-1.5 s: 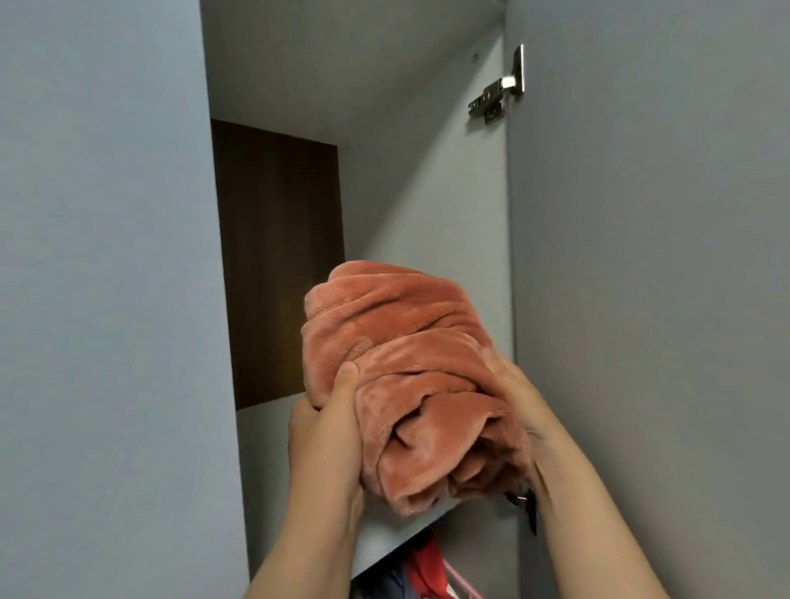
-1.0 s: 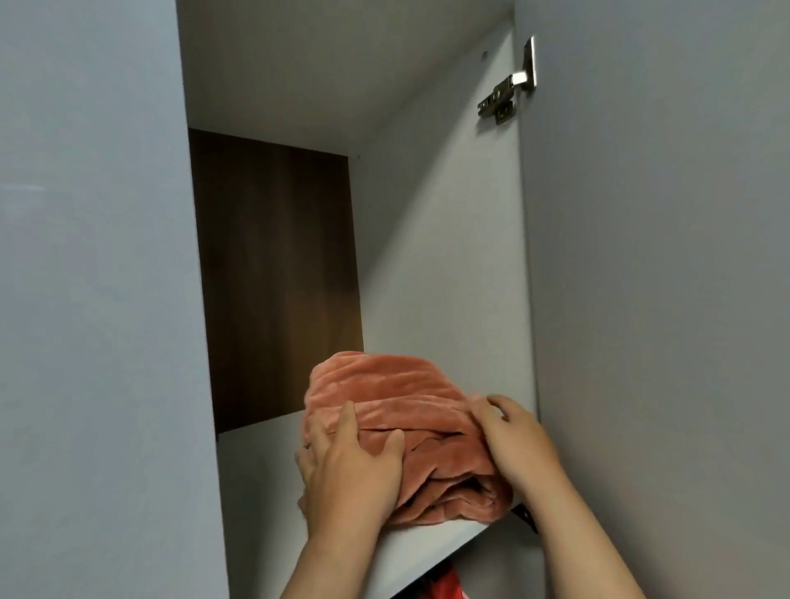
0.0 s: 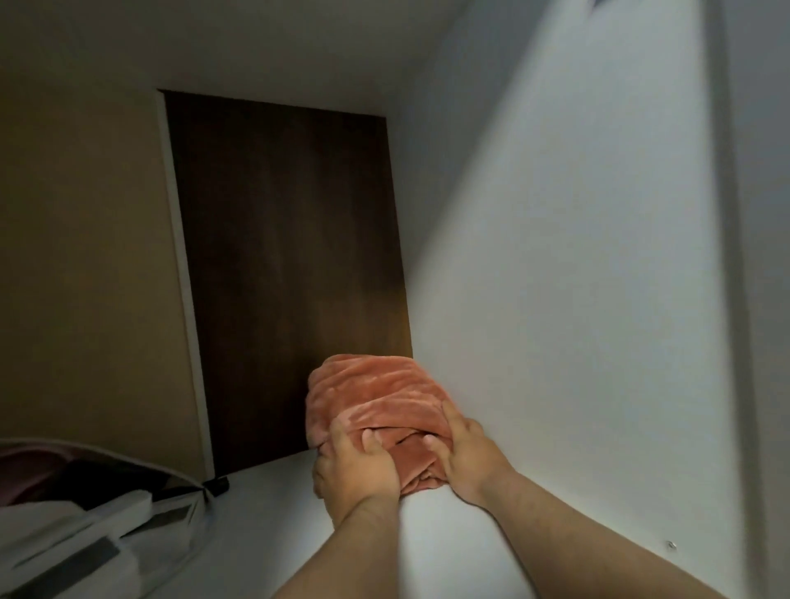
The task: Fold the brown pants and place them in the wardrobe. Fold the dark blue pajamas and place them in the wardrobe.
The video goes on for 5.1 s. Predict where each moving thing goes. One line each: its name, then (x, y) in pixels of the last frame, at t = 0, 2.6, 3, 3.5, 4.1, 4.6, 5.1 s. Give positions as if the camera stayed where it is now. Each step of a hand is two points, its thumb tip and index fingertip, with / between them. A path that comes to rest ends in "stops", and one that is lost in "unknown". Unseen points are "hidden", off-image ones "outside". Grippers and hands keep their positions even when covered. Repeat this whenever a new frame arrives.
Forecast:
rust-brown fleece pants: (380, 415) outside hidden hidden hidden hidden hidden
left hand: (363, 430)/(332, 421) outside outside unknown
right hand: (426, 428)/(446, 398) outside outside unknown

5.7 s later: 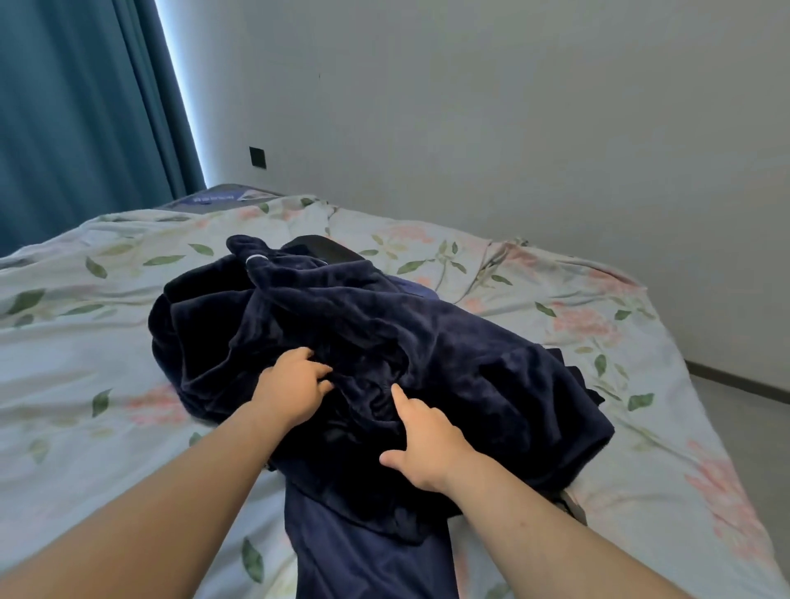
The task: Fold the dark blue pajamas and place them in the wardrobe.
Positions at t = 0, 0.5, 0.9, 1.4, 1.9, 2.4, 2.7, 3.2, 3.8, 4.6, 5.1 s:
dark blue velvet pajama top: (364, 377) (372, 385) (437, 485) outside outside outside outside outside outside outside outside
left hand: (333, 377)/(330, 363) (388, 441)/(366, 436) (469, 455)/(462, 463) (570, 220)/(609, 209) outside outside outside outside outside/(622, 582) (754, 528)/(735, 470) outside
right hand: (381, 450)/(393, 379) (515, 418)/(504, 420) (756, 412)/(734, 414) outside outside outside outside outside outside outside outside

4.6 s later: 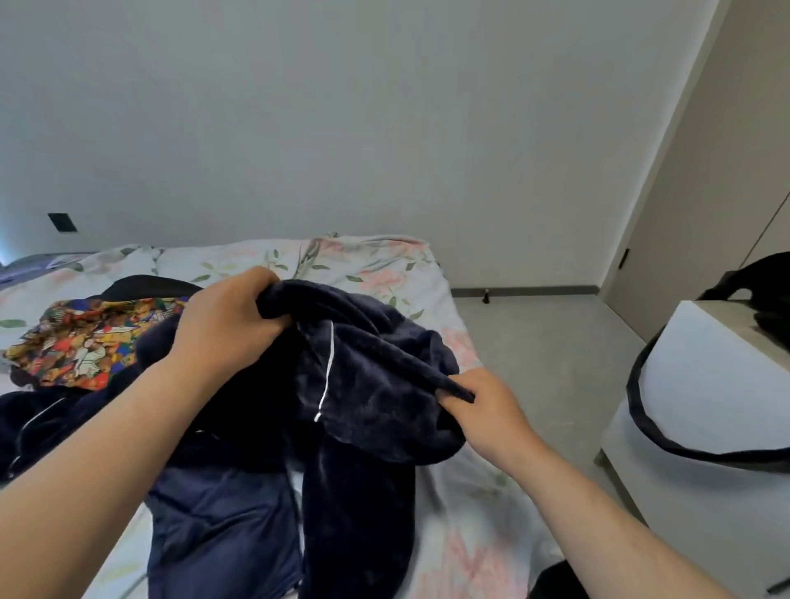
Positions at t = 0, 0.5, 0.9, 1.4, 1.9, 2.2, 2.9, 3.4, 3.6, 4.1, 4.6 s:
dark blue velvet pajama top: (321, 395) (338, 488) (338, 484) (362, 500) (356, 504) (377, 523) (364, 533) (347, 542) (322, 540) (327, 531) (333, 449)
left hand: (295, 314)/(282, 295) (339, 462)/(330, 469) (358, 432)/(355, 423) (354, 436)/(331, 434) (332, 432)/(323, 446) (343, 504)/(320, 503) (344, 501)/(348, 461) (244, 451)/(270, 439) (242, 424)/(264, 417) (341, 405)/(342, 400) (365, 544)/(366, 531)
right hand: (440, 394)/(448, 408) (470, 480)/(480, 497) (489, 450)/(483, 455) (537, 469)/(531, 450) (482, 450)/(465, 446) (508, 552)/(486, 561) (430, 478)/(438, 492) (424, 504)/(431, 501) (443, 513)/(425, 503) (349, 428)/(337, 386) (362, 280)/(375, 301)

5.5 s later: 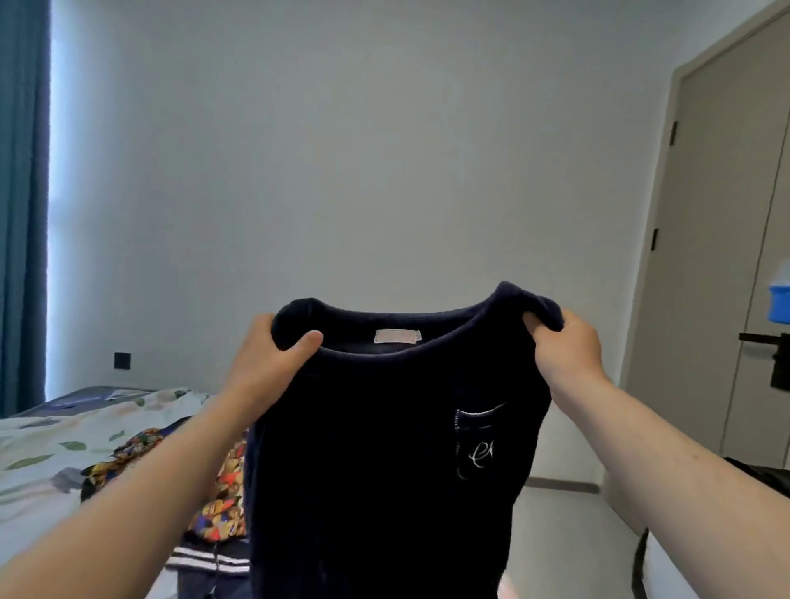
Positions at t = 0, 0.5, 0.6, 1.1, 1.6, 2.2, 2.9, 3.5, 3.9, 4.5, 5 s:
dark blue velvet pajama top: (389, 457) (329, 365) (328, 392) (337, 578) (340, 556) (332, 566) (347, 540) (361, 555) (341, 588) outside outside
left hand: (315, 332)/(295, 326) (196, 171)/(187, 187) (214, 224)/(207, 231) (242, 518)/(248, 511) (263, 479)/(267, 482) (280, 466)/(277, 469) (465, 546)/(462, 532) outside outside outside outside
right hand: (526, 310)/(521, 311) (506, 227)/(513, 239) (492, 268)/(497, 278) (447, 513)/(447, 523) (439, 513)/(443, 524) (412, 511)/(423, 520) (496, 591)/(507, 591) outside (506, 598)/(493, 592) outside outside

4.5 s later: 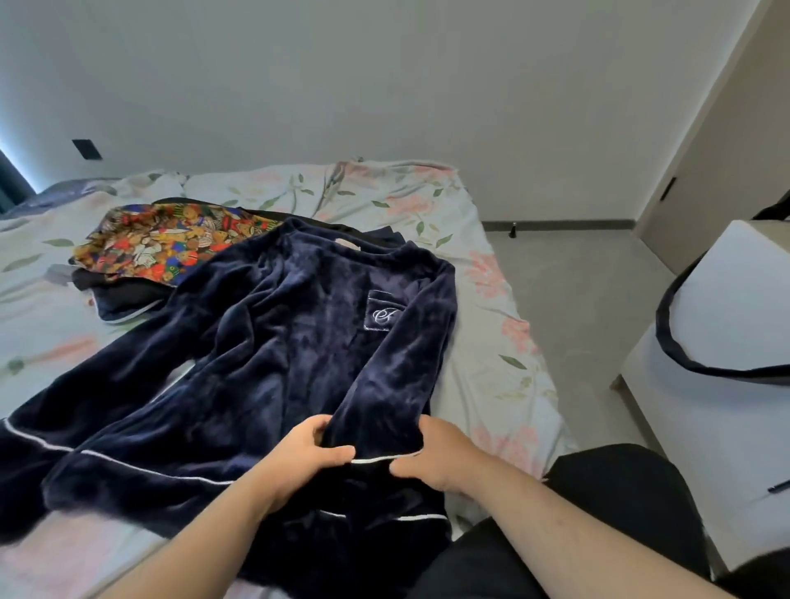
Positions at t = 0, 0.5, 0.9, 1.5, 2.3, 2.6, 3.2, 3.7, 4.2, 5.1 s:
dark blue velvet pajama top: (290, 389) (279, 384) (297, 347) (326, 306) (319, 311) (323, 313) (326, 328) (319, 342) (306, 356) (308, 354)
left hand: (355, 452)/(349, 433) (339, 487)/(341, 463) (381, 393)/(372, 400) (433, 277)/(439, 281) (387, 295)/(391, 297) (395, 279)/(394, 290) (407, 294)/(408, 310) (389, 373)/(388, 381) (361, 400)/(368, 394) (382, 397)/(397, 404)
right hand: (381, 467)/(393, 436) (395, 461)/(400, 476) (422, 411)/(415, 419) (437, 342)/(412, 346) (438, 302)/(431, 313) (446, 314)/(448, 316) (469, 313)/(460, 321) (417, 375)/(427, 385) (435, 376)/(442, 373) (413, 416)/(405, 408)

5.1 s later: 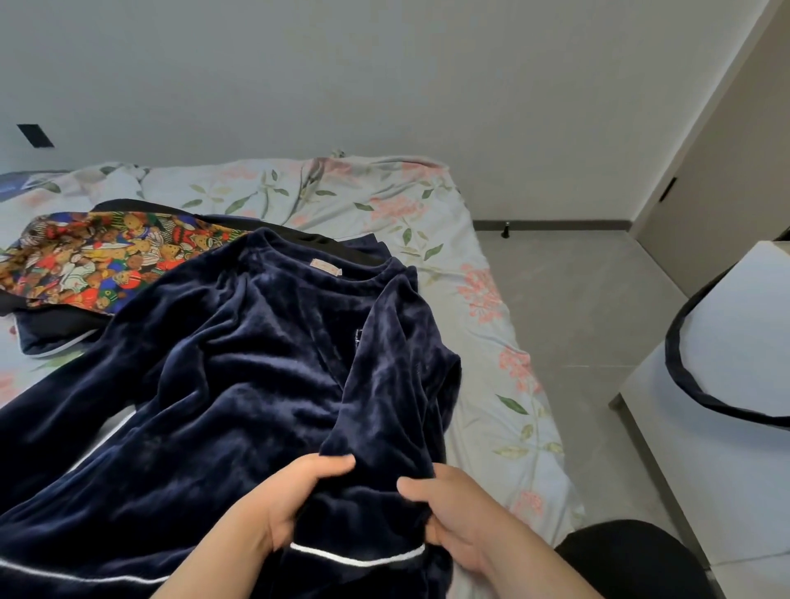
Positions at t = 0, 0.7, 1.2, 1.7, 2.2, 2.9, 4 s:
dark blue velvet pajama top: (265, 414) (252, 417) (257, 378) (248, 360) (296, 387) (285, 404) (289, 367)
left hand: (358, 468)/(376, 473) (255, 433)/(257, 438) (135, 360)/(101, 354) (131, 322)/(126, 322) (209, 421)/(205, 375) (183, 459)/(197, 437) (197, 328)/(199, 313)
right hand: (395, 489)/(386, 475) (351, 480)/(360, 424) (224, 442)/(236, 381) (224, 428)/(235, 391) (295, 381)/(300, 386) (315, 354)/(303, 362) (262, 280)/(270, 265)

